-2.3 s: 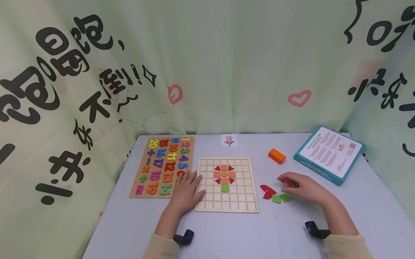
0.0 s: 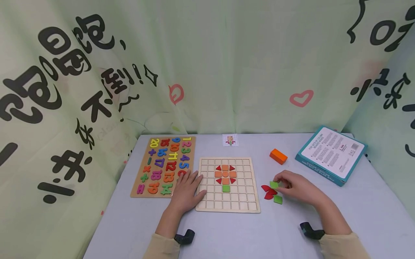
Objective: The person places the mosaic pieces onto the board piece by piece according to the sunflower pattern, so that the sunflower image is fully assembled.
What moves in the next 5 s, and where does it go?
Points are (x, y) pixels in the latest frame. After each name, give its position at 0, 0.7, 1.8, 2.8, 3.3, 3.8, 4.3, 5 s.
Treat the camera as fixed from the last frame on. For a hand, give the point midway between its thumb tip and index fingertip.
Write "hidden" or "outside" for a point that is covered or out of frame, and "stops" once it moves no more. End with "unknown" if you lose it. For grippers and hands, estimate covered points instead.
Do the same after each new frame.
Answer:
green square tile: (274, 185) (244, 186) (227, 196) stops
right hand: (278, 185) (249, 186) (232, 196) (233, 195) (254, 184) (279, 188) (283, 197) (283, 198)

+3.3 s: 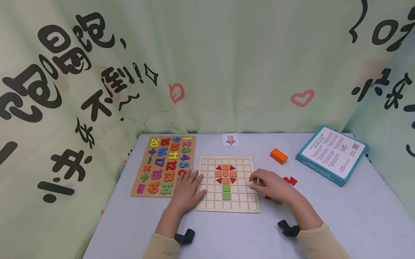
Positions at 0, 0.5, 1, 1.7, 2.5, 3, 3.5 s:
green square tile: (278, 201) (278, 201) (278, 201) (278, 199) (279, 198) (266, 192) (242, 194)
right hand: (255, 184) (280, 188) (283, 197) (283, 198) (284, 197) (273, 193) (249, 194)

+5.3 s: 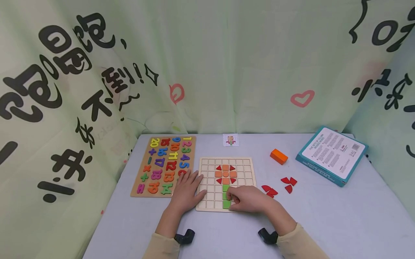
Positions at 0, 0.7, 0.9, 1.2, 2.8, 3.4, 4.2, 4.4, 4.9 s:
red quarter-circle tile: (269, 194) (269, 194) (269, 194) (269, 194) (262, 188) (239, 187) (219, 196) stops
right hand: (234, 204) (250, 190) (260, 187) (273, 190) (270, 189) (247, 188) (226, 196) stops

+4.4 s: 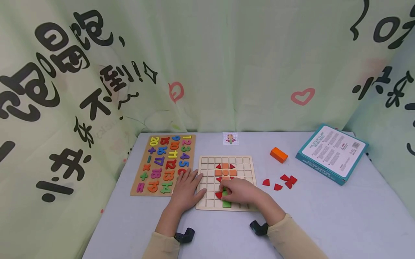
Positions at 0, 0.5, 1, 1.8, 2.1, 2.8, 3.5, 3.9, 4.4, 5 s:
red quarter-circle tile: (267, 183) (267, 183) (267, 183) (266, 182) (266, 183) (265, 182) (258, 179) (241, 181) (223, 185) (219, 186)
right hand: (226, 195) (226, 194) (229, 190) (269, 181) (271, 182) (269, 182) (261, 180) (245, 181) (228, 185) (223, 186)

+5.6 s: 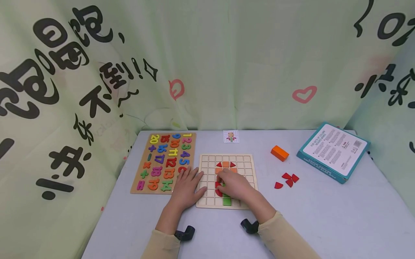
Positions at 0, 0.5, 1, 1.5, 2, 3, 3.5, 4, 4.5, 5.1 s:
red quarter-circle tile: (278, 185) (278, 185) (278, 185) (278, 185) (276, 185) (275, 183) (275, 183) (267, 181) (243, 178) (216, 181)
right hand: (223, 184) (234, 179) (270, 179) (281, 184) (280, 184) (279, 183) (281, 182) (273, 180) (250, 178) (223, 181)

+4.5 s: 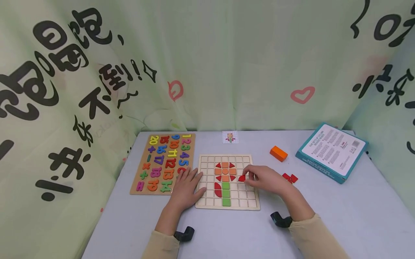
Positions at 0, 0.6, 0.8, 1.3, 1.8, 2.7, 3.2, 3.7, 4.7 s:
red quarter-circle tile: (242, 178) (215, 182) (211, 184) stops
right hand: (249, 179) (223, 182) (219, 183) (217, 184) (217, 184) (249, 175) (286, 171) (294, 176) (295, 178)

